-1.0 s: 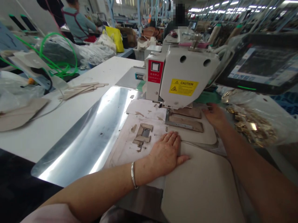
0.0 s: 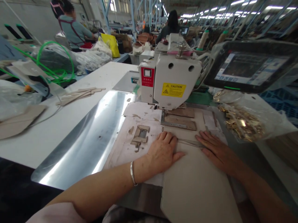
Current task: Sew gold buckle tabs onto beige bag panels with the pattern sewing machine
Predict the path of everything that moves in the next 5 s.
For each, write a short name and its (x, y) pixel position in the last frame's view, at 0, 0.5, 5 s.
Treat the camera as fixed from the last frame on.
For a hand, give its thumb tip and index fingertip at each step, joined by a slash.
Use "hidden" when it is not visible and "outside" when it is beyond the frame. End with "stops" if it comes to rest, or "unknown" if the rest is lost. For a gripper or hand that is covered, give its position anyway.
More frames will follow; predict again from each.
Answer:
left hand: (185, 155)/(176, 141) (187, 153)/(180, 138) (167, 134)/(166, 132)

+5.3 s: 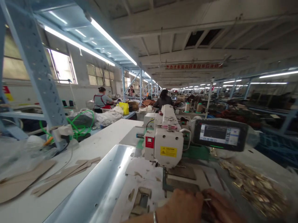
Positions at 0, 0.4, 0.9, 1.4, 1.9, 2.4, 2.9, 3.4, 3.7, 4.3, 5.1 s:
narrow beige tab strip: (198, 197) (187, 187) (184, 181) (186, 180) (186, 181) (189, 181) (191, 178) (192, 180) (191, 181) (187, 181) (186, 181)
gold metal buckle: (207, 200) (206, 198) (200, 200) (199, 181) (197, 181) (197, 182) (200, 180) (202, 183) (201, 184) (202, 185) (203, 185)
left hand: (199, 213)/(200, 205) (196, 208)/(199, 207) (194, 200)/(194, 192) (196, 201)/(185, 180) (193, 199)/(183, 179) (195, 198)/(191, 181) (196, 198)/(190, 177) (196, 198)/(191, 179) (196, 198)/(191, 180) (188, 198)/(183, 183) (176, 188)/(169, 181)
right hand: (206, 195)/(202, 196) (209, 204)/(198, 190) (202, 207)/(194, 194) (194, 178)/(199, 183) (193, 179)/(197, 182) (191, 183)/(202, 187) (194, 178)/(200, 178) (193, 178)/(200, 179) (194, 182)/(201, 182) (196, 184)/(201, 184) (200, 185)/(202, 184)

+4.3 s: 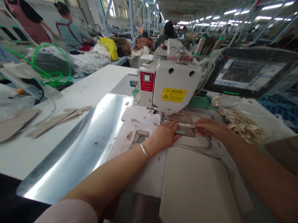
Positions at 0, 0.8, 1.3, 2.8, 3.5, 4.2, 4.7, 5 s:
beige bag panel: (198, 188) (198, 188) (198, 188) (198, 188) (198, 188) (198, 188) (206, 209) (206, 204)
narrow beige tab strip: (183, 125) (181, 124) (170, 123) (180, 122) (181, 121) hidden hidden hidden
gold metal buckle: (196, 127) (197, 127) (184, 125) (195, 125) (196, 125) hidden hidden hidden
left hand: (182, 136)/(179, 126) (172, 130)/(166, 124) (160, 130)/(154, 124) (167, 135)/(165, 125) (190, 168)/(185, 155) (190, 164)/(189, 153) (187, 166)/(193, 167) (186, 162)/(188, 159)
right hand: (190, 126)/(195, 126) (194, 127)/(196, 127) (183, 125)/(184, 127) (193, 123)/(194, 125) (194, 126)/(196, 126) unknown

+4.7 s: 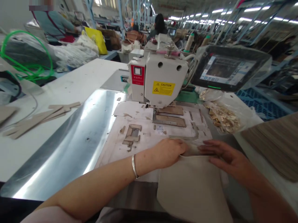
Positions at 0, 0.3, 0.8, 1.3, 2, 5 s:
beige bag panel: (191, 185) (191, 181) (222, 137) (202, 131) (173, 122) (180, 121)
left hand: (177, 154)/(182, 154) (175, 150)/(178, 147) (182, 168)/(185, 166) (174, 154)/(167, 136) (173, 152)/(164, 132) (79, 103)/(82, 104)
right hand: (213, 158)/(209, 145) (207, 168)/(205, 170) (239, 129)/(238, 128) unknown

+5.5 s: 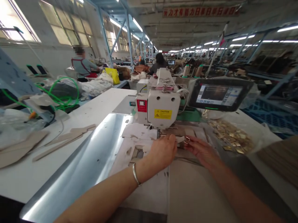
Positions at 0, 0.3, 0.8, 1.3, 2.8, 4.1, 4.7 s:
narrow beige tab strip: (170, 140) (171, 146) (173, 136) (178, 138) (179, 137) (175, 137) (176, 137)
left hand: (173, 143)/(172, 144) (177, 149)/(177, 149) (181, 146)/(181, 145) (183, 148)/(179, 136) (179, 146)/(178, 137) (170, 148)/(168, 141) (167, 145)/(161, 138)
right hand: (187, 141)/(186, 138) (187, 143)/(186, 141) (186, 148)/(180, 139) (186, 137)/(188, 141) unknown

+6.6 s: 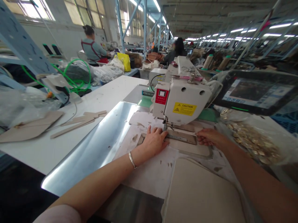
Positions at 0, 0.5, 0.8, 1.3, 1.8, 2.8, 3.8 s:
beige bag panel: (187, 138) (187, 138) (194, 141) (220, 144) hidden hidden hidden
beige bag panel: (204, 195) (204, 195) (204, 195) outside outside hidden (192, 142)
narrow beige tab strip: (183, 132) (187, 132) (187, 134) (219, 141) hidden hidden hidden
gold metal buckle: (197, 135) (202, 135) (203, 139) (239, 145) hidden hidden hidden
left hand: (167, 142)/(167, 134) (178, 146)/(176, 142) (198, 182)/(193, 167) (198, 176)/(204, 174) (196, 185)/(202, 185) (201, 181)/(195, 163) (190, 171)/(184, 158)
right hand: (195, 134)/(197, 135) (201, 135)/(203, 137) (202, 138)/(204, 139) (232, 139)/(231, 140) unknown

